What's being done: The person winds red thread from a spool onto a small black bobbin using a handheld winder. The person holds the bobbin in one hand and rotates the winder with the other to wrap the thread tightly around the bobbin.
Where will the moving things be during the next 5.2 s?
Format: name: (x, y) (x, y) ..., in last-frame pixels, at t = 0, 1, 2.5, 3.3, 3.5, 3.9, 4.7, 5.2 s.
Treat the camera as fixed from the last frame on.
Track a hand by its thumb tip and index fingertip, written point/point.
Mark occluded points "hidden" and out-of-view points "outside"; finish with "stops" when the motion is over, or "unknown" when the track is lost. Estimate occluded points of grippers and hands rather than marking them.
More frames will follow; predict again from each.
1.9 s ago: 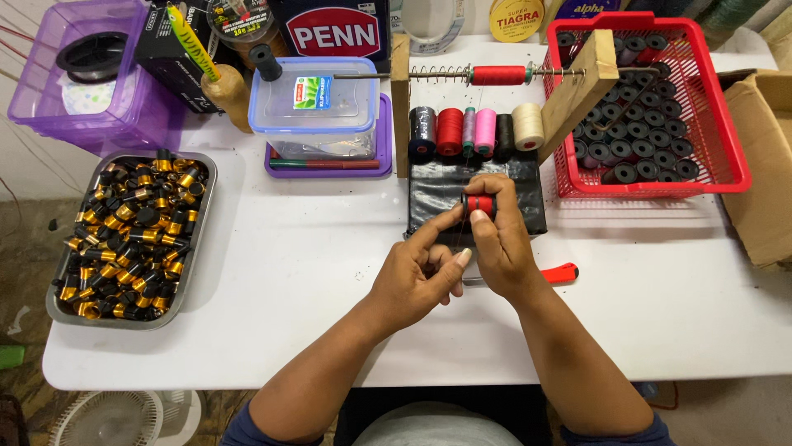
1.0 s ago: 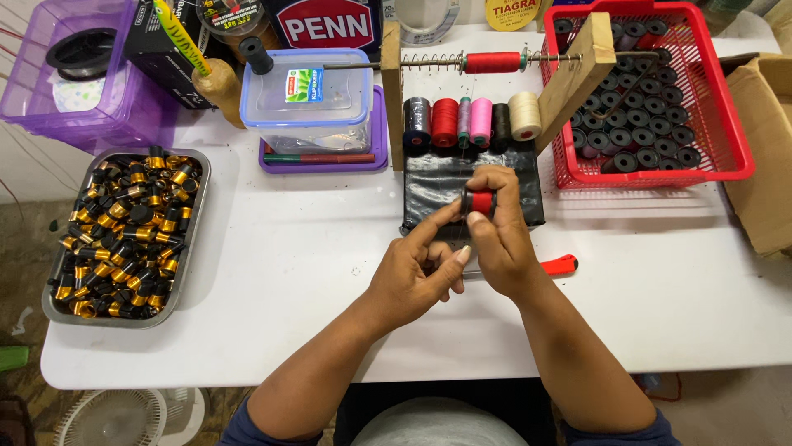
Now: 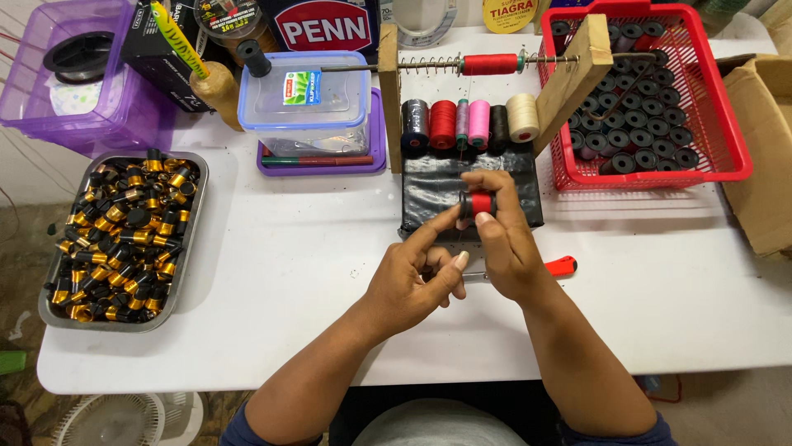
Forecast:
small black bobbin wrapped with red thread: (478, 204) (475, 205) (475, 209) (473, 204) (471, 199) (469, 201) (494, 179) (491, 195)
left hand: (463, 262)/(465, 208) (459, 262)/(462, 206) (460, 268)/(462, 206) (457, 264)/(459, 205) (454, 260)/(456, 199) (453, 258)/(455, 198) (453, 248)/(451, 200) (451, 244)/(452, 200)
right hand: (486, 216)/(467, 182) (474, 221)/(467, 181) (470, 220)/(469, 192) (484, 217)/(469, 155) (487, 205)/(470, 159) (457, 219)/(461, 182) (505, 190)/(503, 161) (505, 198)/(494, 176)

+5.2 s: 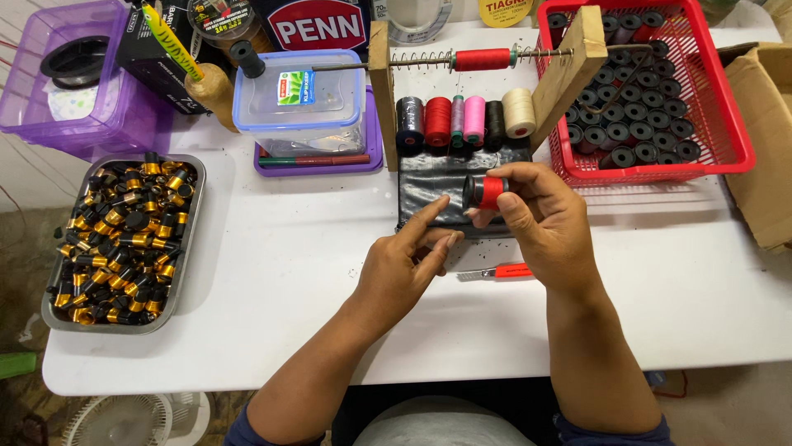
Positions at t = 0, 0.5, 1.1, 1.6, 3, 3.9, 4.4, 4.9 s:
small black bobbin wrapped with red thread: (486, 192) (467, 264) (475, 213) (487, 205) (513, 206) (495, 224) (519, 195) (530, 188)
left hand: (448, 242)/(448, 198) (425, 220)/(421, 176) (435, 235)/(439, 235) (447, 240)/(454, 238) (455, 248)/(463, 211) (428, 231)/(430, 226) (452, 246)/(455, 246) (462, 249)/(466, 239)
right hand: (500, 195)/(489, 173) (483, 272)/(466, 247) (481, 229)/(476, 201) (492, 215)/(489, 192) (531, 207)/(518, 192) (499, 245)/(493, 213) (523, 212)/(529, 180) (531, 208)/(545, 175)

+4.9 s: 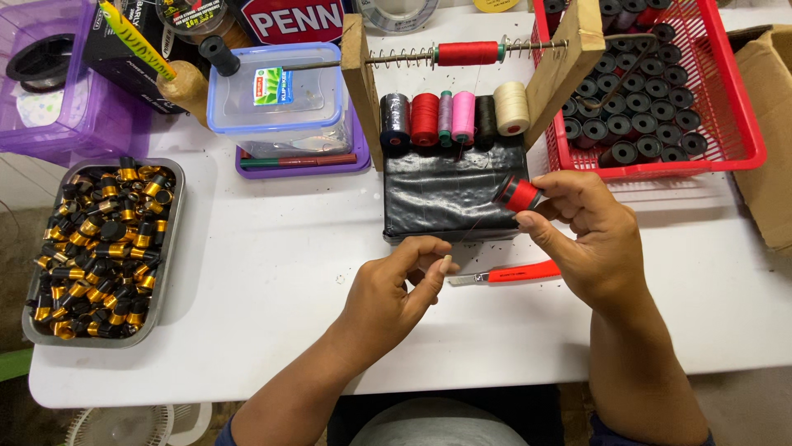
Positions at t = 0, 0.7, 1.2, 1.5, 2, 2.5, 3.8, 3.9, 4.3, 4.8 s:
small black bobbin wrapped with red thread: (520, 196) (523, 210) (466, 308) (485, 227) (492, 215) (494, 210) (540, 198) (539, 201) (486, 330) (490, 232)
left hand: (446, 264)/(450, 253) (447, 261)/(453, 231) (407, 235)/(396, 196) (415, 255)/(412, 257) (424, 263)/(424, 265) (424, 260)/(424, 262) (447, 264)/(451, 239) (445, 262)/(451, 239) (428, 248)/(425, 215) (416, 255)/(420, 251)
right hand: (521, 217)/(535, 181) (539, 220)/(537, 196) (485, 324)/(471, 300) (492, 248)/(493, 220) (496, 239)/(498, 217) (497, 237)/(501, 209) (563, 202)/(553, 185) (563, 205)/(550, 190) (506, 341)/(489, 315) (497, 255)/(492, 218)

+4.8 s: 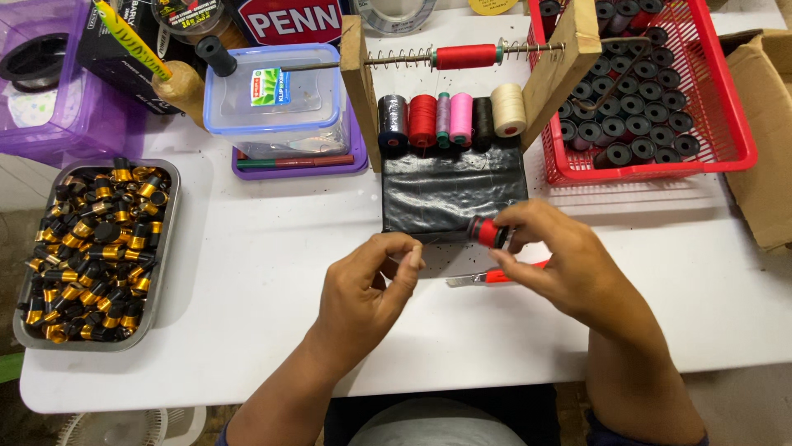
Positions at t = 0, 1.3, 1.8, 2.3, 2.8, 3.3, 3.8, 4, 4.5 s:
small black bobbin wrapped with red thread: (489, 233) (504, 231) (477, 333) (498, 217) (515, 205) (515, 218) (514, 236) (494, 294) (482, 238)
left hand: (416, 256)/(421, 252) (439, 256)/(445, 247) (409, 236)/(414, 205) (420, 260)/(423, 258) (433, 262)/(437, 261) (436, 257)/(440, 246) (439, 258)/(443, 234) (431, 253)/(444, 233) (414, 252)/(414, 253)
right hand: (497, 255)/(491, 219) (518, 254)/(517, 219) (496, 343)/(475, 312) (501, 241)/(505, 206) (517, 226)/(530, 197) (525, 242)/(532, 206) (529, 258)/(524, 220) (513, 314)/(500, 275) (491, 263)/(484, 229)

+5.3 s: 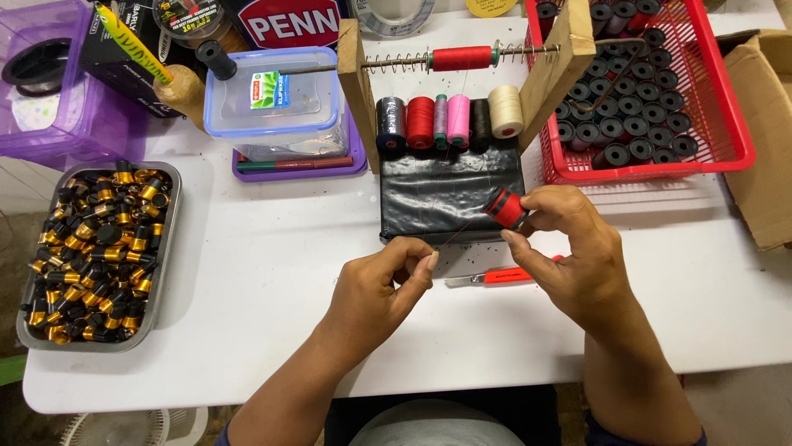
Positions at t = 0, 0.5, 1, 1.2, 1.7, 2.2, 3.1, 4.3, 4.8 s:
small black bobbin wrapped with red thread: (507, 209) (510, 216) (495, 261) (477, 332) (490, 220) (501, 210) (513, 206) (488, 220) (507, 204)
left hand: (432, 261)/(432, 261) (437, 257)/(437, 255) (436, 255)/(441, 246) (411, 243)/(416, 211) (416, 258)/(418, 259) (424, 260)/(426, 264) (433, 256)/(435, 245) (414, 257)/(416, 258) (430, 262)/(430, 265)
right hand: (513, 229)/(526, 201) (518, 240)/(526, 207) (518, 277)/(505, 245) (500, 341)/(482, 319) (497, 245)/(497, 212) (507, 231)/(511, 205) (521, 233)/(535, 199) (493, 242)/(495, 214) (511, 224)/(524, 197)

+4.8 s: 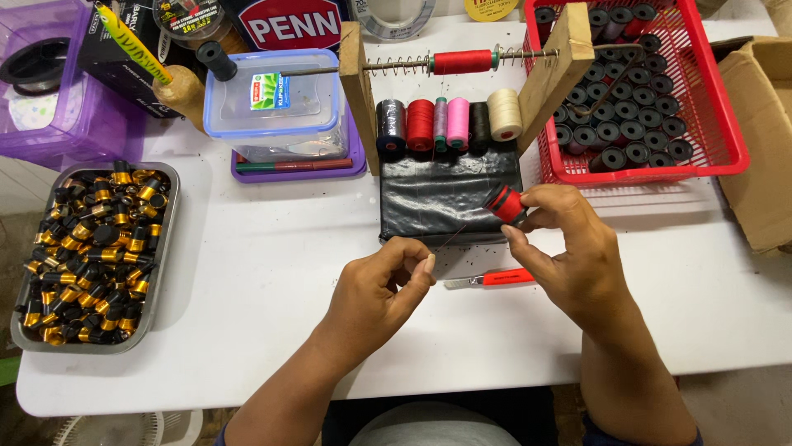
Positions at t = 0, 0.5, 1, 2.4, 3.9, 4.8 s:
small black bobbin wrapped with red thread: (507, 206) (504, 229) (485, 286) (516, 204) (491, 224) (510, 204)
left hand: (432, 263)/(431, 266) (432, 257)/(434, 252) (432, 253)/(439, 242) (431, 262)/(433, 263) (414, 257)/(412, 262) (432, 258)/(434, 263)
right hand: (512, 226)/(524, 199) (517, 252)/(519, 217) (507, 301)/(493, 269) (518, 227)/(535, 198) (494, 250)/(500, 220) (512, 227)/(520, 202)

